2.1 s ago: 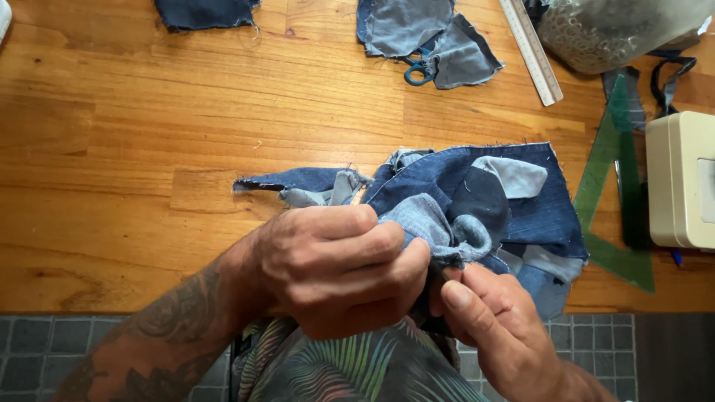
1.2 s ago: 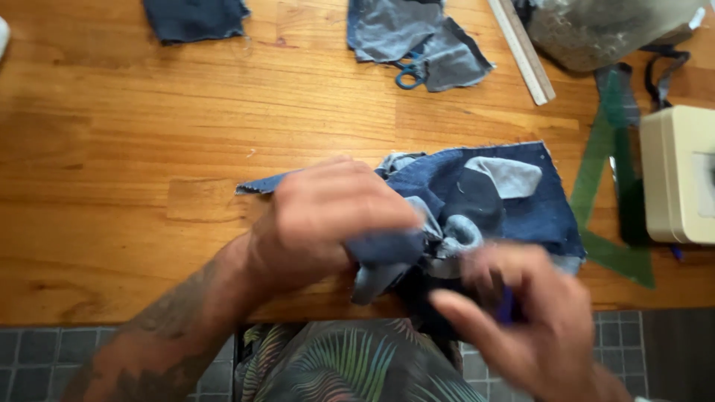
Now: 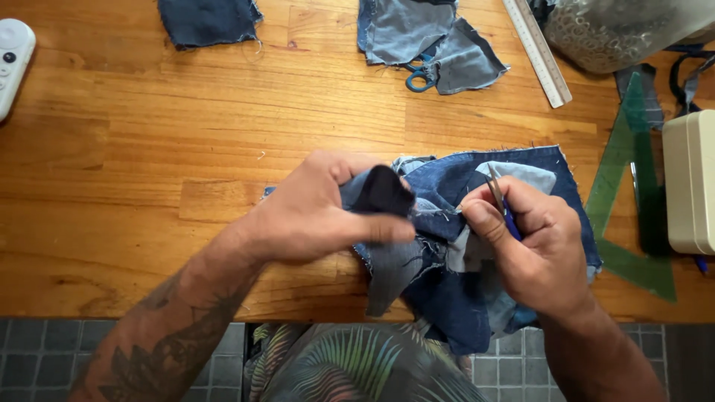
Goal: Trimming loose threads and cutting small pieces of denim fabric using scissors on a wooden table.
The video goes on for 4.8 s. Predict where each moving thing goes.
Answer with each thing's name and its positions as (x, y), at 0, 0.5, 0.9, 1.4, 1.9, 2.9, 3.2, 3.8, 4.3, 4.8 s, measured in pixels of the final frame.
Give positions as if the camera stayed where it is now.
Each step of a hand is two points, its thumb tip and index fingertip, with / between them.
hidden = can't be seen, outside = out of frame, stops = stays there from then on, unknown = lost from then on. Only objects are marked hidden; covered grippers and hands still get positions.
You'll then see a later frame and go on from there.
large patchwork denim piece: (464, 229) (489, 218) (484, 228) (481, 233) (483, 230) (479, 232) (481, 225) stops
blue-handled thread snips: (503, 208) (512, 260) (438, 297) (438, 264) (438, 265) (463, 232) (471, 222) (460, 243) (453, 258) (448, 254)
three-patch denim strip: (385, 223) (384, 282) (330, 196) (330, 200) (333, 198) (338, 204) (339, 199) (352, 201) (353, 207) (355, 207)
left hand: (413, 238)/(403, 214) (411, 240)/(408, 228) (415, 291)/(406, 252) (394, 277)/(408, 256) (397, 283)/(406, 261) (402, 305)/(409, 271) (407, 276)/(419, 253) (402, 292)/(409, 267) (402, 305)/(401, 277) (404, 303)/(408, 277)
right hand: (469, 204)/(470, 219) (470, 248)/(472, 239) (437, 321)/(423, 303) (453, 280)/(439, 317) (454, 278)/(447, 320) (458, 271)/(444, 309) (487, 227)/(471, 262) (462, 255)/(460, 304) (469, 263)/(475, 316) (464, 259)/(467, 313)

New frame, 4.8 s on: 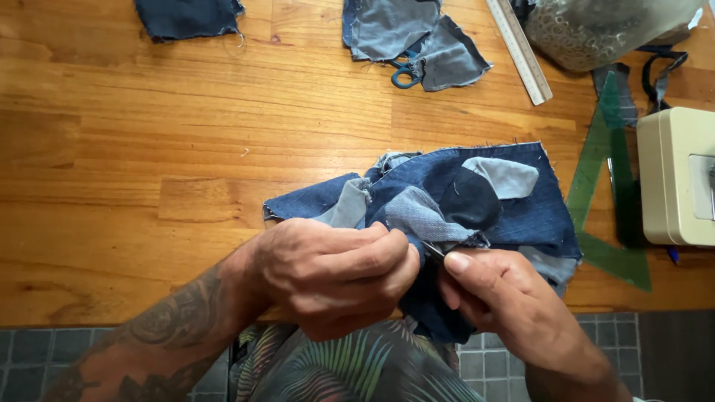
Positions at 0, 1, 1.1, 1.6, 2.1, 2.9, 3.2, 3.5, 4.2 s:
large patchwork denim piece: (469, 220) (470, 221) (474, 221) (470, 236) (495, 229) (471, 220) (476, 228) (462, 229) (475, 218)
blue-handled thread snips: (437, 251) (503, 288) (512, 293) (520, 218) (540, 256) (489, 230) (508, 211) (476, 218) (512, 230)
three-patch denim strip: (344, 205) (345, 207) (350, 210) (340, 204) (440, 196) (390, 251) (373, 226) (385, 205) (370, 278)
left hand: (396, 302)/(399, 276) (394, 306)/(390, 283) (396, 311)/(403, 286) (408, 280)/(402, 268) (466, 262)/(400, 247) (380, 259)/(391, 247) (376, 278)/(363, 280) (408, 271)/(407, 191) (424, 251)/(444, 219)
right hand: (453, 256)/(457, 310) (463, 271)/(464, 321) (447, 311)/(474, 280) (487, 200)/(479, 191) (516, 240)/(519, 228) (456, 225)/(464, 230) (450, 194)/(457, 193) (439, 217)/(443, 222) (537, 240)/(500, 246)

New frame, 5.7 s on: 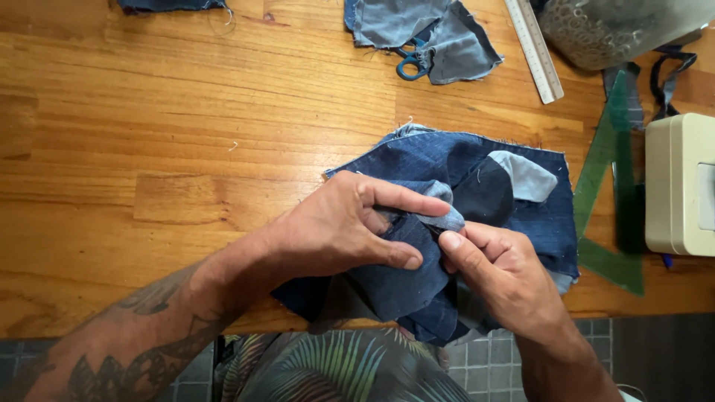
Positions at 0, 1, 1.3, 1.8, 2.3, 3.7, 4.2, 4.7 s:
three-patch denim strip: (363, 285) (358, 286) (357, 286) (357, 288) (357, 290) (351, 290) stops
left hand: (421, 265)/(448, 215) (419, 265)/(447, 214) (418, 265)/(446, 214) (416, 265)/(447, 214) (415, 269)/(448, 206) (412, 272)/(451, 207) stops

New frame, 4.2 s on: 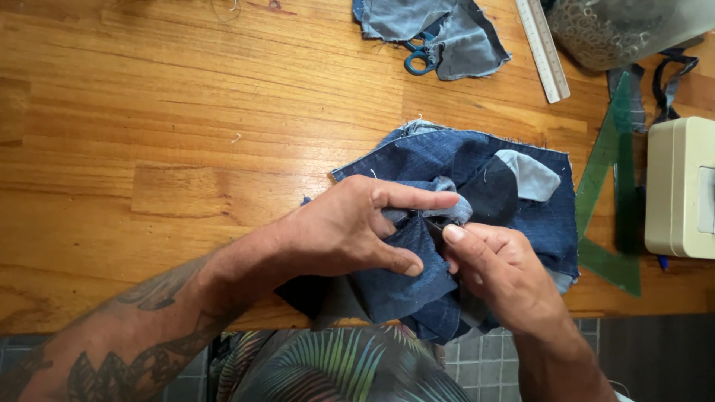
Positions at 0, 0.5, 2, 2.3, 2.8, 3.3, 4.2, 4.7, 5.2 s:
large patchwork denim piece: (474, 214) (473, 214) (476, 212) (476, 212) (502, 285) (502, 285) (502, 285) (546, 186) (551, 197)
blue-handled thread snips: (437, 226) (435, 226) (432, 227) (432, 224) (541, 225) (595, 154) (472, 222) (424, 249) (411, 212)
three-patch denim strip: (357, 288) (356, 287) (354, 287) (350, 291) (386, 280) (387, 242) (281, 275) (275, 225) (308, 226)
left hand: (418, 271)/(460, 202) (416, 272)/(459, 203) (417, 276)/(460, 200) (414, 290)/(460, 179) (428, 277)/(449, 176) (325, 270)/(325, 231) (274, 282)/(298, 275) (305, 290)/(231, 136) (338, 204)/(335, 208)
right hand: (453, 230)/(457, 272) (452, 228)/(455, 271) (445, 230)/(451, 272) (447, 227)/(451, 270) (492, 226)/(497, 231) (558, 146)/(554, 158) outside/(326, 353) (431, 238)/(382, 204) (407, 222)/(389, 197)

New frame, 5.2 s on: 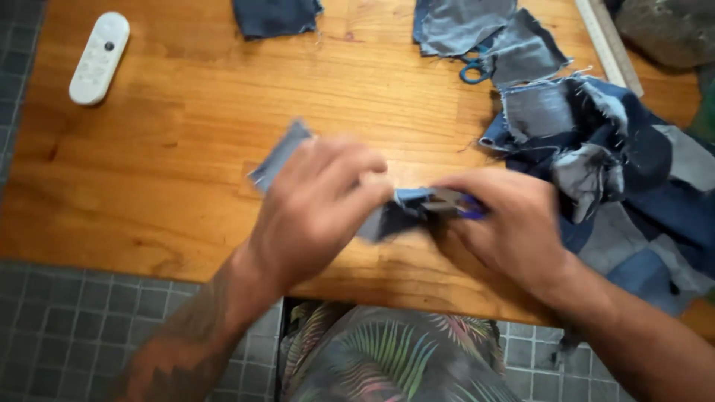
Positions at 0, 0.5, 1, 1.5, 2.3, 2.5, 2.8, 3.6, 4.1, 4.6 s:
blue-handled thread snips: (458, 204) (469, 318) (521, 260) (530, 262) (522, 242) (515, 236) (525, 238) (499, 243) (488, 235) (482, 239)
three-patch denim strip: (363, 207) (410, 242) (413, 244) (422, 256) (449, 252) (455, 250) (464, 252) (439, 251) (434, 248) (432, 250)
left hand: (384, 180)/(383, 187) (397, 260)/(404, 244) (435, 233)/(426, 240) (429, 249)/(416, 242) (454, 255)/(447, 254) (459, 249)/(459, 250) (455, 243)/(456, 251) (463, 248)/(458, 238) (461, 249)/(455, 236) (461, 259)/(458, 245)
right hand: (454, 214)/(437, 190) (479, 310)/(461, 270) (472, 250)/(476, 244) (481, 260)/(486, 264) (472, 247)/(476, 258) (481, 244)/(480, 252) (485, 244)/(481, 248) (497, 264)/(498, 220) (493, 256)/(487, 218) (493, 259)/(484, 224)

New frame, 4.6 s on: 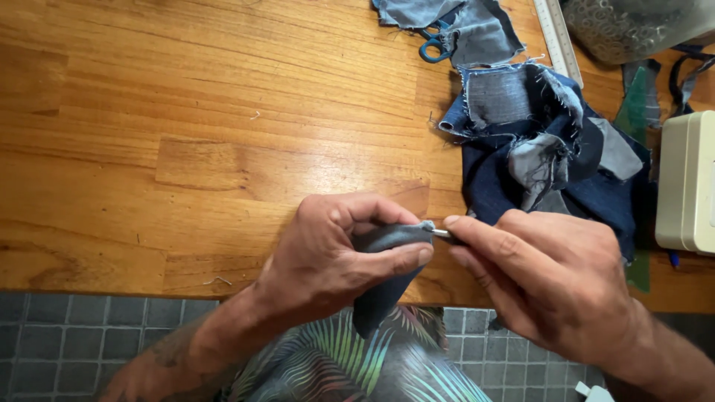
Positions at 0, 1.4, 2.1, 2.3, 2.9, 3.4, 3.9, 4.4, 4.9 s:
blue-handled thread snips: (449, 234) (527, 182) (491, 188) (478, 180) (438, 149) (415, 152) (406, 153) stops
three-patch denim strip: (393, 246) (393, 217) (401, 259) (396, 265) (372, 213) stops
left hand: (425, 255)/(421, 239) (380, 169)/(369, 186) (412, 247)/(405, 234) (399, 263)/(438, 217) (396, 187)/(422, 144) (376, 187)/(419, 149) (377, 185)/(417, 148) (377, 187)/(416, 151) (372, 189)/(423, 138)
right hand: (459, 256)/(453, 219) (501, 177)/(496, 198) (456, 188)/(460, 193) (447, 187)/(449, 184) (444, 159)/(433, 129) (435, 166)/(421, 132) (427, 158)/(414, 135) (431, 167)/(412, 136) (434, 158)/(417, 138)

